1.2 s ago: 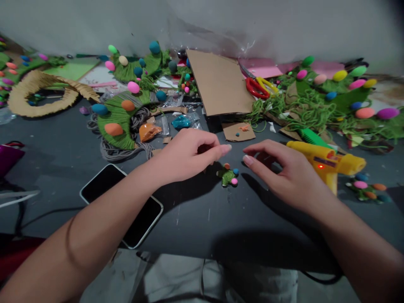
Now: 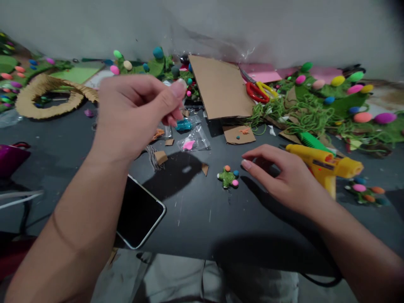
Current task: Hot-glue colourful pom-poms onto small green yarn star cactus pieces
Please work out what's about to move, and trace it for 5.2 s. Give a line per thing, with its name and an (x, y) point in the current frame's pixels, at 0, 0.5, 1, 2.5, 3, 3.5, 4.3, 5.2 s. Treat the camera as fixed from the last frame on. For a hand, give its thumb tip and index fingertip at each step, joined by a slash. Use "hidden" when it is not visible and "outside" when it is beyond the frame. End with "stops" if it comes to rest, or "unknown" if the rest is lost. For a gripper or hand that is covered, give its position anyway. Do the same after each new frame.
clear bag of orange clay: (160, 133) (158, 129) (156, 127) (227, 160) (226, 161) (207, 135) (190, 150) (182, 155)
left hand: (187, 84)/(182, 109) (200, 139)/(190, 143) (162, 128)/(158, 119) (221, 167)/(242, 148) (226, 168)/(227, 162) (208, 143)/(212, 136) (186, 157)/(194, 147) unknown
right hand: (244, 164)/(242, 161) (243, 166)/(241, 163) (244, 167)/(254, 179) (241, 167)/(237, 162) (233, 171)/(231, 164) (276, 143)/(265, 155) (243, 168)/(243, 172) (241, 171)/(237, 171)

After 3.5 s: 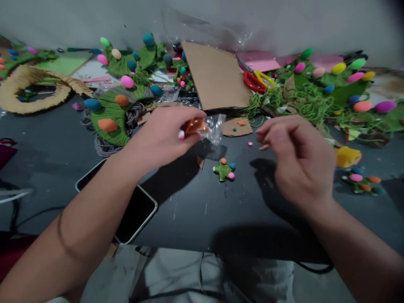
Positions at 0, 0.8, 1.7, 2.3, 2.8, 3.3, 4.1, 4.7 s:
clear bag of orange clay: (202, 127) (185, 144) (177, 149) (173, 152) stops
clear bag of teal clay: (179, 117) (179, 117) (179, 117) (177, 117) (191, 119) (214, 149) (220, 152) (227, 151)
left hand: (202, 135)/(206, 128) (181, 150)/(188, 140) unknown
right hand: (272, 132)/(261, 145) (239, 160)/(239, 164) (236, 163)/(233, 163) (236, 161)/(229, 161) (244, 148)/(243, 148) (244, 155)/(238, 148) (235, 166)/(232, 159) (237, 163)/(232, 152)

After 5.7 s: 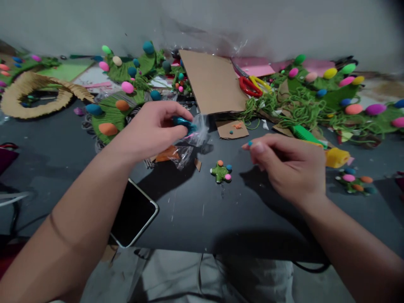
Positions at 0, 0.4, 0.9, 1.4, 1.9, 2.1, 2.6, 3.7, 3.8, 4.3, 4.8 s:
clear bag of teal clay: (189, 126) (172, 127) stops
small lump of teal and orange clay: (249, 144) (234, 152) (232, 164) (230, 159) (232, 150) (234, 148) (232, 154) (231, 152) (230, 153) (231, 151) (231, 148)
left hand: (189, 130)/(193, 123) (178, 127)/(186, 112) (227, 169)/(238, 173) (232, 160)/(228, 170) (230, 154)/(227, 162) (227, 161)/(233, 157) (235, 161)/(232, 166) (237, 165)/(238, 163) (236, 162)/(233, 165) (234, 169)/(238, 162) (238, 167)/(234, 162)
right hand: (251, 144)/(248, 150) (237, 157)/(229, 149) (229, 172)/(229, 167) (230, 167)/(219, 157) (236, 154)/(235, 155) (243, 148)/(237, 145) (236, 155)/(229, 154) (231, 156)/(227, 146) (232, 155)/(226, 152) (232, 156)/(229, 141) (240, 148)/(238, 140)

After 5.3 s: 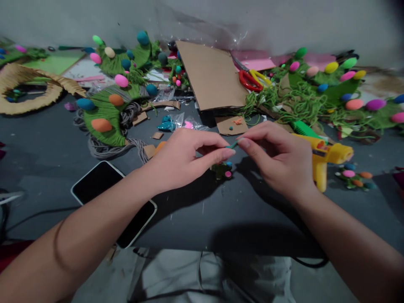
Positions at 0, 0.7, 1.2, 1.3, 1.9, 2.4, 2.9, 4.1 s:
right hand: (240, 143)/(238, 145) (240, 144)/(238, 140) (237, 145)/(234, 150) (241, 141)/(239, 143) (241, 140)/(240, 142) (236, 146)/(234, 149) (231, 149)/(229, 151) (234, 146)/(231, 150)

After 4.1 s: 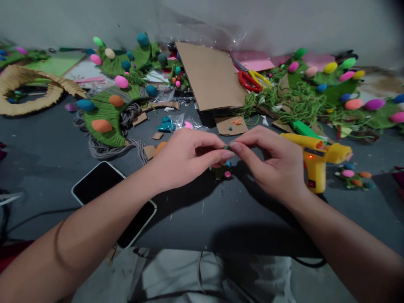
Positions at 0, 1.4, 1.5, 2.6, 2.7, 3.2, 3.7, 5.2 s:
small lump of teal and orange clay: (228, 148) (229, 147) (228, 148) (232, 149) (230, 148) (235, 143) (234, 143) (232, 149)
left hand: (233, 155)/(227, 162) (233, 179)/(251, 152) (232, 180)/(252, 153) (236, 164)/(241, 155) (237, 165)/(243, 155) (238, 147)/(244, 153) (233, 127)/(247, 145) (239, 152)/(233, 159)
right hand: (233, 146)/(230, 150) (231, 149)/(228, 133) (230, 149)/(226, 136) (233, 151)/(230, 142) (230, 153)/(228, 145) (239, 157)/(229, 146) (242, 149)/(235, 140) (233, 157)/(227, 152)

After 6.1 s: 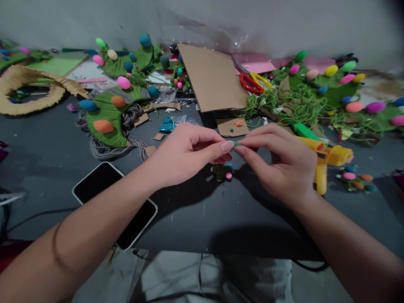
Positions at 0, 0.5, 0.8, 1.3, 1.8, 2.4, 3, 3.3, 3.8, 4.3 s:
small lump of teal and orange clay: (237, 144) (237, 143) (237, 142) (233, 146) (229, 150) (232, 148) (235, 147) (236, 150) (235, 145) (235, 140)
left hand: (239, 149)/(235, 157) (241, 156)/(239, 164) (241, 142)/(237, 157) (242, 150)/(242, 157) (226, 104)/(255, 157) (240, 152)/(239, 153) (243, 149)/(238, 156) (240, 148)/(233, 156) (241, 150)/(244, 152) (239, 142)/(234, 151)
right hand: (239, 150)/(235, 149) (234, 156)/(224, 147) (240, 148)/(235, 140) (238, 151)/(228, 144) (232, 152)/(227, 133) (233, 155)/(232, 138) (239, 154)/(232, 149) (237, 155)/(231, 152) (238, 150)/(232, 137) (241, 147)/(236, 139)

